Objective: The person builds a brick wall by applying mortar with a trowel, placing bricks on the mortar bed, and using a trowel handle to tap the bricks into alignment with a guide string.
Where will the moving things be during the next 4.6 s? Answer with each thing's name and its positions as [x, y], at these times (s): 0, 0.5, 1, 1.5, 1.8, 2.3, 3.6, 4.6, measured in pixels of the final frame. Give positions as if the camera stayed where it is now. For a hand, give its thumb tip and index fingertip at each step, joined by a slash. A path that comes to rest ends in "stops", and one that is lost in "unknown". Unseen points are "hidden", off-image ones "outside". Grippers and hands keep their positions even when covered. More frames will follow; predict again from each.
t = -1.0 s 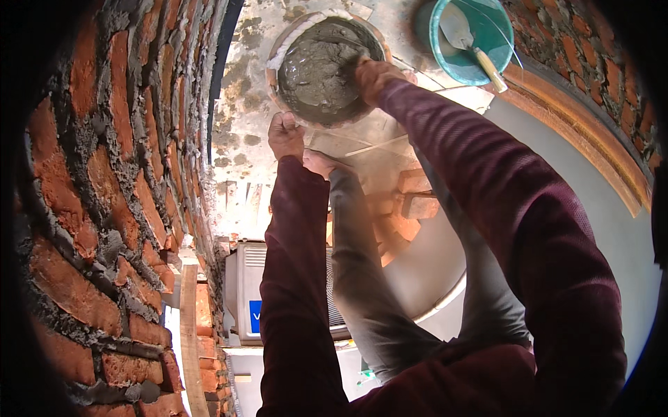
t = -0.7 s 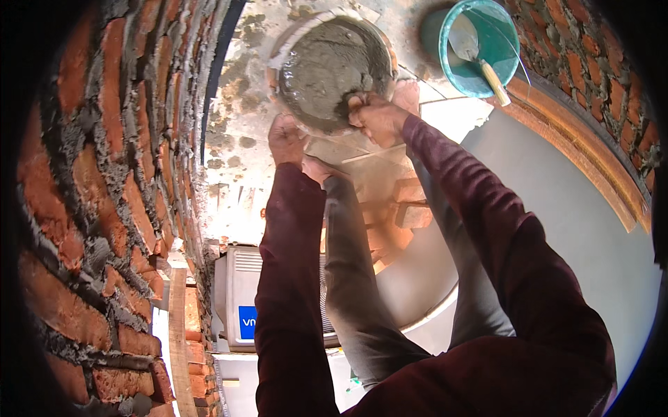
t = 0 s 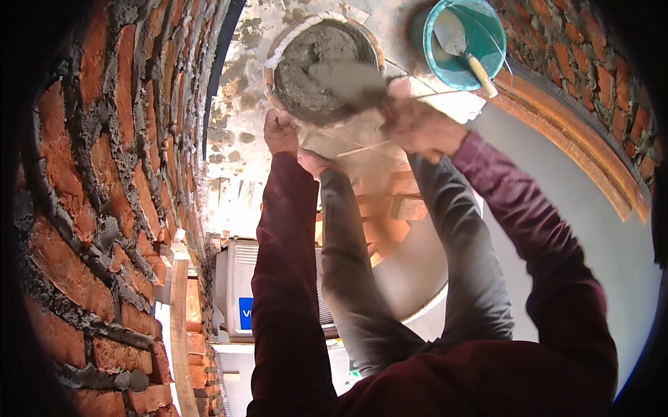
mortar-coated trowel: [360, 85] [348, 101] [318, 86] [367, 78] [335, 63] [360, 74] [322, 88] [357, 102]
left hand: [286, 109]/[286, 119] [290, 107]/[294, 117] [278, 113]/[284, 117] [288, 122]/[292, 132] [294, 123]/[297, 131] [294, 121]/[298, 129] [293, 122]/[300, 127] [293, 115]/[297, 121]
right hand: [385, 127]/[383, 116] [364, 121]/[361, 115] [337, 88]/[326, 90] [393, 110]/[390, 79] [355, 83]/[348, 68] [380, 100]/[372, 81] [347, 93]/[338, 100] [391, 132]/[377, 115]

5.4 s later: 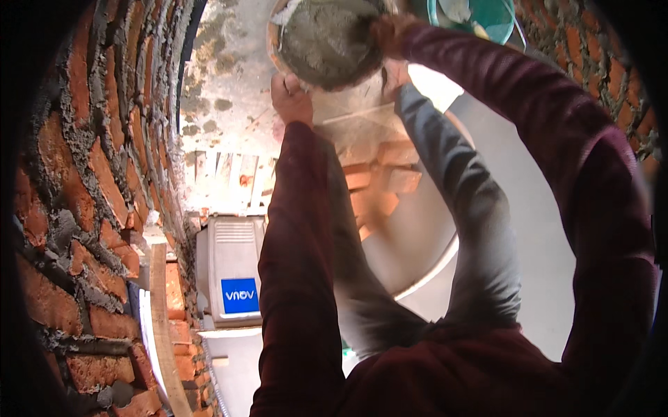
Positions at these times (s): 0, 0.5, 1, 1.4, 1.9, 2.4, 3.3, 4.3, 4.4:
mortar-coated trowel: [362, 29] [340, 71] [342, 55] [328, 58] [343, 56] [331, 57] [322, 60] [302, 51] [305, 50]
round bucket of mortar: [329, 38] [327, 23] stops
left hand: [291, 73]/[295, 82] [288, 83]/[294, 83] [280, 89]/[283, 89] [358, 250]/[341, 235] [359, 249]/[340, 236] [364, 249]/[346, 236] [360, 248]/[343, 236] [354, 255]/[338, 243] [354, 255]/[338, 242]
right hand: [385, 42]/[383, 24] [350, 100]/[343, 97] [388, 65]/[373, 83] [343, 77]/[351, 75] [367, 81]/[357, 77] [355, 75]/[353, 74] [338, 81]/[342, 78] [305, 93]/[309, 90] [309, 93]/[313, 90]

